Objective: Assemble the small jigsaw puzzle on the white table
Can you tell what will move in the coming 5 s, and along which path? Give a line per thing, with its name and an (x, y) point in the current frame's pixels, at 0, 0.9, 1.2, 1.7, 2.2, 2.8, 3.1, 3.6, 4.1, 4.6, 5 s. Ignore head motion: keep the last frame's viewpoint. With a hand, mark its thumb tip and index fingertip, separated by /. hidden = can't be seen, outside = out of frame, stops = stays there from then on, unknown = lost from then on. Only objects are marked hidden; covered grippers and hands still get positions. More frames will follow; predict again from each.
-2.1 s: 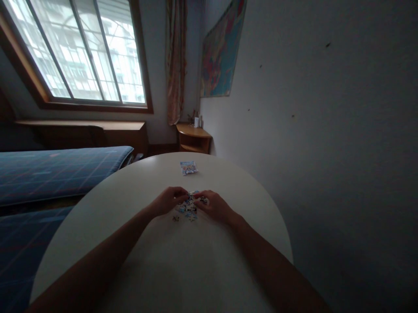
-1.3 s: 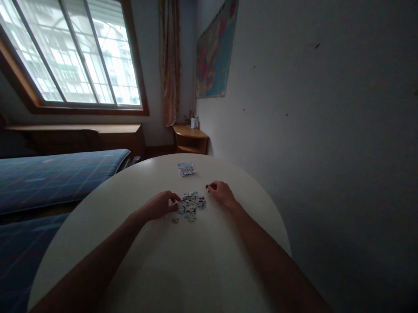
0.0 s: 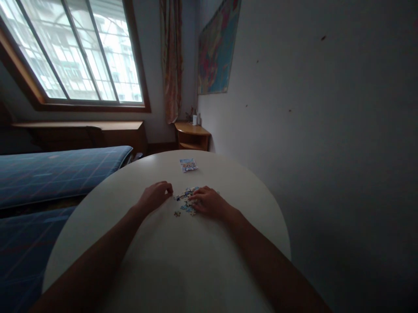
left hand: (169, 194)/(171, 195) (178, 192)/(179, 194) (180, 198)/(179, 201) (185, 201)/(185, 201) (185, 201)/(184, 201) (172, 191)/(173, 193) (180, 192)/(183, 192) (178, 190)/(181, 192) (180, 191)/(180, 192) (188, 202)/(189, 201) (185, 196)/(188, 197)
right hand: (193, 207)/(189, 201) (207, 199)/(205, 198) (200, 200)/(198, 193) (190, 207)/(190, 201) (195, 196)/(193, 194) (215, 184)/(214, 184) (215, 187)/(214, 186) (216, 187)/(212, 184) (195, 202)/(193, 194) (200, 200)/(194, 196) (201, 195)/(196, 192)

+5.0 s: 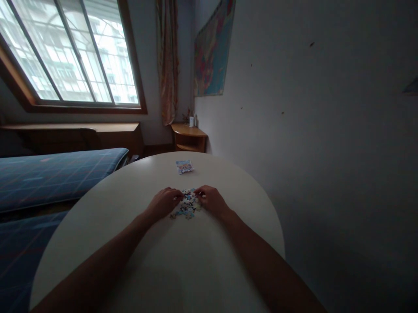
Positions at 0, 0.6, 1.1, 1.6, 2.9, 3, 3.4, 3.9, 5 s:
left hand: (181, 197)/(184, 198) (188, 205)/(189, 202) (186, 197)/(186, 198) (185, 199)/(187, 199) (190, 218)/(189, 214) (190, 218)/(189, 215) (185, 201)/(183, 202) (186, 205)/(186, 205) (179, 195)/(182, 195)
right hand: (197, 196)/(193, 193) (191, 203)/(189, 197) (193, 196)/(193, 196) (198, 202)/(199, 198) (198, 206)/(197, 204) (198, 207)/(197, 205) (199, 199)/(200, 198) (196, 209)/(195, 204) (199, 207)/(197, 206)

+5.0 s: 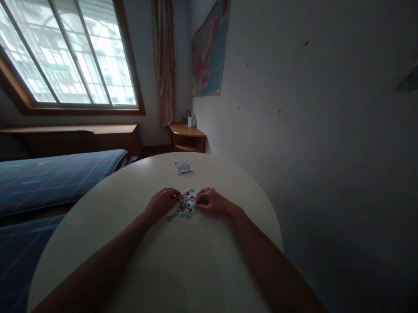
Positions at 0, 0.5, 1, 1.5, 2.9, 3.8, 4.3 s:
right hand: (197, 207)/(196, 207) (198, 208)/(196, 208) (197, 199)/(196, 198) (191, 203)/(188, 195) (185, 215)/(182, 201) (188, 193)/(185, 190) (188, 186)/(187, 185)

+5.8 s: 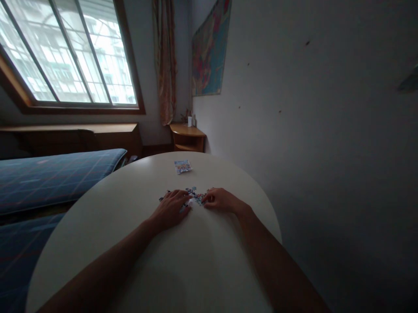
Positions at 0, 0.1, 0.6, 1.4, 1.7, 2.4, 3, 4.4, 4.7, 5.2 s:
pile of small jigsaw pieces: (191, 198) (188, 197) (186, 198) (190, 198) (191, 198) (183, 202) (183, 199) (190, 201) (195, 197) (184, 194)
left hand: (190, 208)/(194, 199) (194, 215)/(201, 204) (202, 231)/(211, 214) (193, 214)/(196, 214) (190, 208)/(191, 210) (175, 198)/(175, 188) (170, 196)/(168, 186) (188, 209)/(184, 192) (189, 206)/(185, 189) (179, 195)/(174, 185)
right hand: (205, 207)/(202, 203) (206, 204)/(202, 203) (208, 202)/(204, 202) (208, 207)/(206, 201) (205, 205)/(203, 198) (201, 201)/(197, 197) (198, 200)/(195, 192) (198, 199)/(197, 191) (212, 189)/(210, 186) (183, 211)/(187, 187)

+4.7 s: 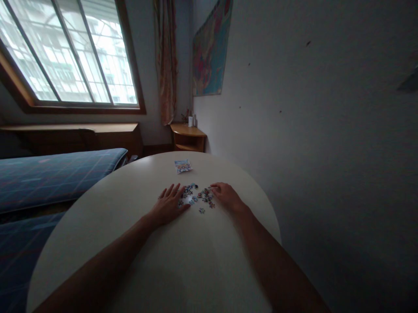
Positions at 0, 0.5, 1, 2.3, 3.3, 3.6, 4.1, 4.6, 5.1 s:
pile of small jigsaw pieces: (195, 197) (183, 192) (177, 189) (178, 188) (200, 182) stops
light blue jigsaw piece: hidden hidden hidden (163, 202) (180, 201) stops
left hand: (189, 205)/(185, 188) (179, 194)/(174, 184) (177, 194)/(175, 187) (168, 191)/(169, 191) (178, 194)/(178, 193) (171, 195)/(172, 189) (170, 192)/(171, 192) (180, 193)/(181, 194) (183, 205)/(183, 200)
right hand: (212, 189)/(210, 186) (183, 210)/(187, 187) (197, 187)/(196, 183) (201, 189)/(198, 182) (183, 204)/(183, 199) (183, 206)/(183, 201) (184, 204)/(183, 201) (183, 197)/(182, 193) (192, 194)/(190, 193)

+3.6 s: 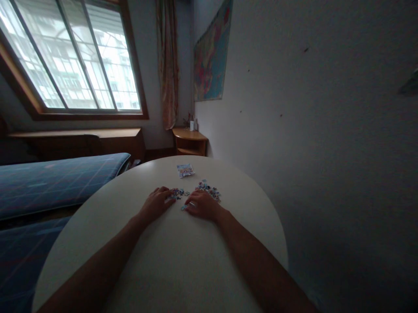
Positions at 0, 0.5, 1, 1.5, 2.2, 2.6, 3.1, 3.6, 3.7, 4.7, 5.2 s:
left hand: (174, 199)/(175, 193) (173, 196)/(174, 196) (183, 197)/(184, 199) (186, 209)/(186, 205) (183, 207)/(186, 204) (183, 204)/(187, 205) (180, 206)/(182, 208) (180, 205)/(182, 207) (175, 200)/(177, 201) (168, 207)/(169, 205) (180, 203)/(177, 202)
right hand: (186, 210)/(186, 206) (187, 209)/(186, 206) (186, 201)/(185, 197) (195, 199)/(193, 197) (193, 202)/(190, 201) (191, 203)/(187, 198) (192, 206)/(192, 205) (194, 203)/(194, 201) (194, 200)/(194, 198) (199, 197)/(195, 194) (185, 205)/(181, 199)

